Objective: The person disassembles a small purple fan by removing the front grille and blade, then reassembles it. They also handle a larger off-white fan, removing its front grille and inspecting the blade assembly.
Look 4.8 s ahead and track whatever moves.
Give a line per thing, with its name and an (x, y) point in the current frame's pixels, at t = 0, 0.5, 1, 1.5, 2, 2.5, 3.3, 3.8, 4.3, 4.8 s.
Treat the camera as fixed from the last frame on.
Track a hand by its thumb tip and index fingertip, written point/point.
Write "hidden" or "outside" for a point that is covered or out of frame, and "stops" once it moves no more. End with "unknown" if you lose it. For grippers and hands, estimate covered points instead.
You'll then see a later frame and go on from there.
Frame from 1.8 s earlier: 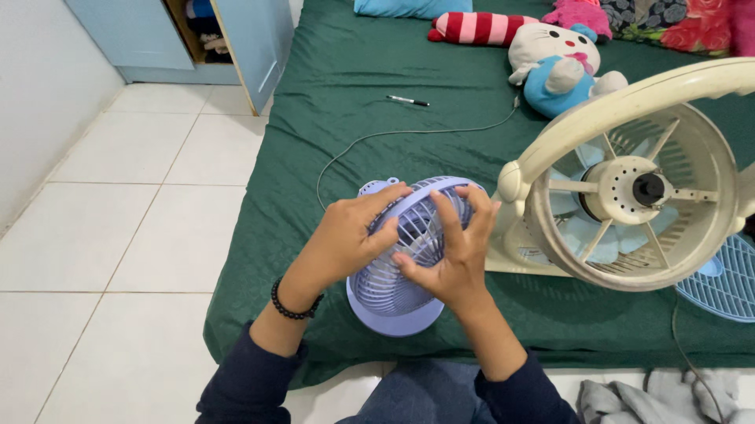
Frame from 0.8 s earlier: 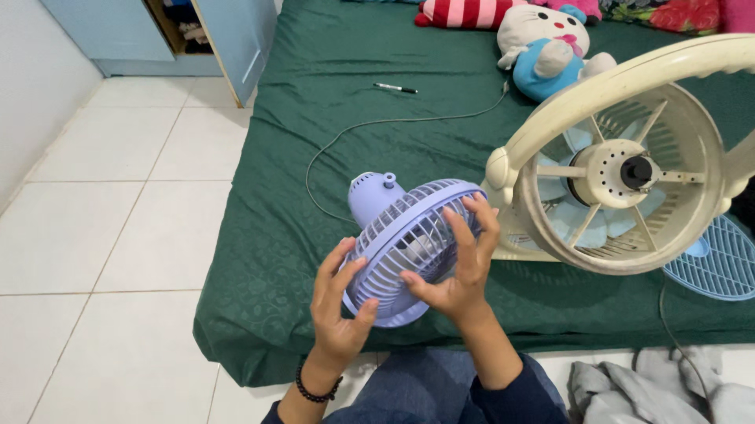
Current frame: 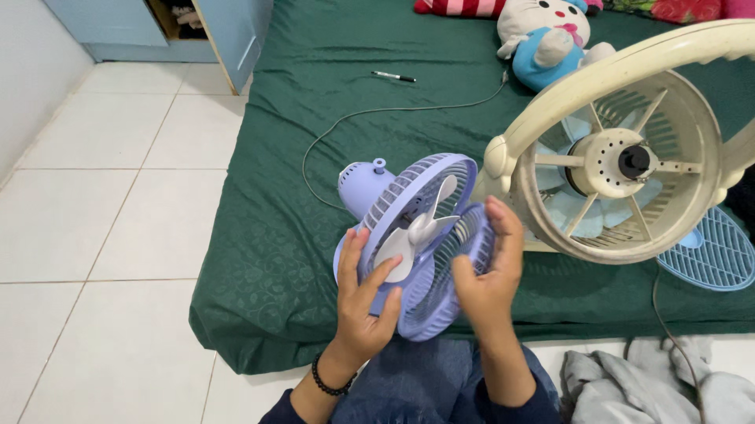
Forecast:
small purple desk fan: (395, 230) (371, 241) (312, 244) (301, 239) (309, 237) (301, 233) (307, 229) (293, 230) (293, 232) (295, 239)
purple front fan grille: (448, 273) (478, 271) (450, 233) (407, 197) (400, 195) stops
left hand: (394, 288)/(396, 259) (292, 260)/(295, 223) (225, 266)/(214, 231) (216, 262)/(211, 231) (227, 265)/(229, 244) (307, 286)/(293, 269) (310, 280)/(313, 265) (327, 265)/(224, 249) (310, 268)/(260, 257) (306, 277)/(277, 264)
right hand: (469, 255)/(491, 205) (539, 274)/(564, 235) (499, 256)/(511, 226) (444, 220)/(440, 201) (410, 216)/(405, 187) (365, 209)/(359, 191) (371, 220)/(362, 196) (351, 250)/(345, 221) (333, 280)/(333, 238) (370, 252)/(354, 214)

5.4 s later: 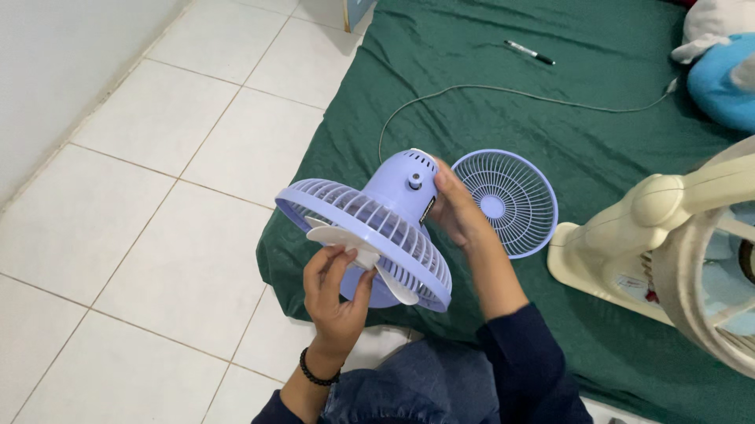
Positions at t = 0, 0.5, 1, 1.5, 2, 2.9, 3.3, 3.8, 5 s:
small purple desk fan: (375, 230) (397, 217) (395, 223) (395, 223) (398, 225) (396, 225) (393, 228) (404, 227) (500, 182)
left hand: (371, 269)/(351, 251) (364, 242)/(353, 209) (364, 243)/(350, 216) (362, 253)/(347, 224) (356, 254)/(363, 237) (350, 253)/(339, 223) (340, 237)/(310, 203) (362, 238)/(344, 212) (451, 231)/(442, 206)
right hand: (440, 174)/(418, 157) (480, 204)/(463, 184) (487, 196)/(473, 192) (482, 194)/(472, 193) (484, 195)/(472, 195) (490, 197)/(476, 189) (445, 266)/(454, 219) (489, 246)/(493, 208) (584, 192)/(602, 153)

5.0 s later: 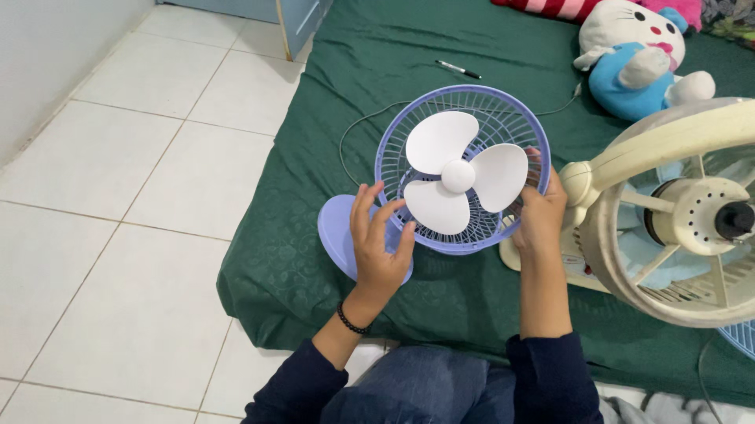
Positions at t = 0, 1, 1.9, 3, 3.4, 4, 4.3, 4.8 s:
small purple desk fan: (448, 183) (460, 186) (416, 217) (372, 229) (362, 212) (373, 197) (392, 197) (413, 212)
left hand: (412, 226)/(401, 204) (451, 199)/(445, 168) (413, 214)/(406, 175) (379, 260)/(357, 239) (374, 247)/(350, 230) (314, 201)/(281, 166) (344, 217)/(342, 186) (394, 269)/(386, 226)
right hand: (517, 183)/(526, 149) (530, 189)/(541, 161) (495, 224)/(499, 189) (448, 244)/(443, 204) (438, 221)/(424, 190) (454, 189)/(453, 159) (428, 224)/(427, 199) (467, 245)/(470, 228)

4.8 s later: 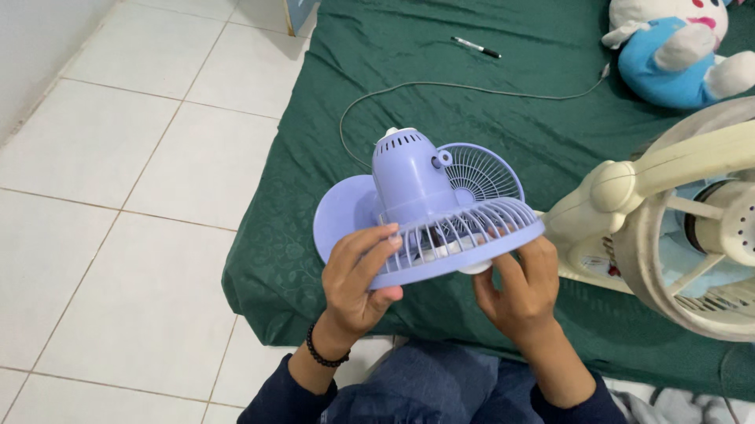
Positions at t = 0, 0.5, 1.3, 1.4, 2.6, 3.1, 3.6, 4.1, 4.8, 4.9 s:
small purple desk fan: (425, 216) (430, 223) (417, 214) (409, 211) (376, 206) (379, 209) (386, 211) stops
purple front fan grille: (474, 186) (474, 186) (474, 186) (474, 186) (474, 186) (480, 218) (540, 294) (516, 307) (429, 251) (422, 239)
left hand: (403, 292)/(394, 237) (419, 313)/(410, 257) (399, 289)/(386, 237) (386, 278)/(374, 227) (297, 221)/(297, 184) (298, 232)/(286, 193) (495, 314)/(473, 244) (433, 287)/(429, 252) (378, 308)/(323, 277) (379, 298)/(321, 269)
right hand: (485, 254)/(490, 237) (452, 281)/(459, 268) (426, 273)/(460, 253) (409, 260)/(453, 240) (503, 240)/(534, 240) (501, 241)/(509, 233) (498, 320)/(541, 306) (484, 326)/(519, 307) (456, 227)/(477, 175) (454, 216)/(472, 165)

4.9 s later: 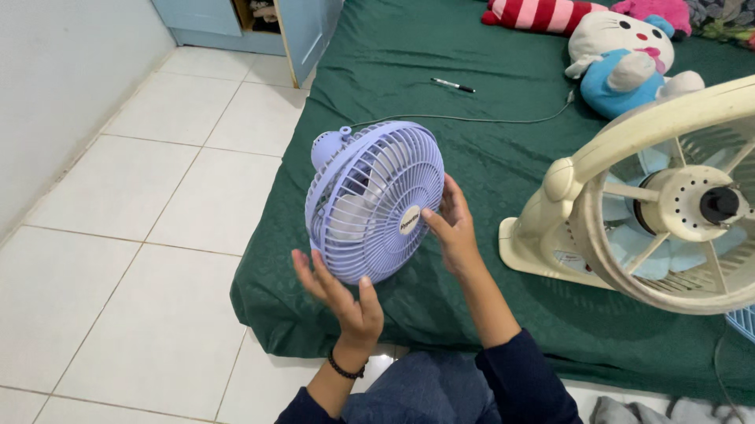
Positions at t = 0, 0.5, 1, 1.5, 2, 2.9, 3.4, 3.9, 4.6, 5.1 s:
purple front fan grille: (382, 207) (382, 192) (370, 188) (368, 191) (372, 185) (381, 178) (374, 184) (377, 202) (375, 192) (384, 219)
left hand: (362, 280)/(312, 254) (357, 256)/(305, 240) (365, 258)/(295, 237) (356, 242)/(295, 234) (367, 241)/(302, 234) (333, 224)/(306, 196) (317, 225)/(294, 195) (318, 251)/(293, 215) (326, 264)/(298, 240) (355, 267)/(312, 239)
right hand: (424, 212)/(439, 172) (417, 209)/(442, 167) (404, 206)/(435, 152) (401, 195)/(441, 163) (408, 189)/(425, 162) (416, 183)/(439, 160) (410, 199)/(437, 169) (383, 242)/(443, 186) (376, 254)/(418, 205) (437, 224)/(467, 166)

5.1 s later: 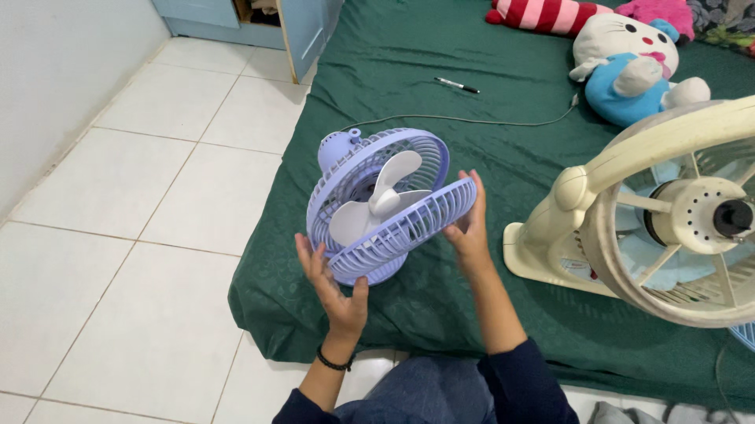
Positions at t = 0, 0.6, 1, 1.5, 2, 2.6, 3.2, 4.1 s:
small purple desk fan: (372, 198) (424, 202) (430, 214) (444, 211) (435, 213) stops
purple front fan grille: (403, 230) (444, 227) (455, 240) (468, 230) (462, 209) (454, 223) (452, 220) (455, 215)
left hand: (363, 273)/(319, 244) (382, 262)/(364, 224) (401, 272)/(374, 231) (412, 259)/(380, 210) (398, 258)/(370, 218) (390, 261)/(359, 215) (397, 257)/(358, 214) (406, 247)/(378, 206)
right hand: (446, 230)/(476, 170) (491, 246)/(510, 200) (499, 260)/(517, 226) (509, 257)/(529, 234) (510, 241)/(513, 221) (493, 249)/(510, 217) (494, 247)/(499, 229) (434, 254)/(530, 197)

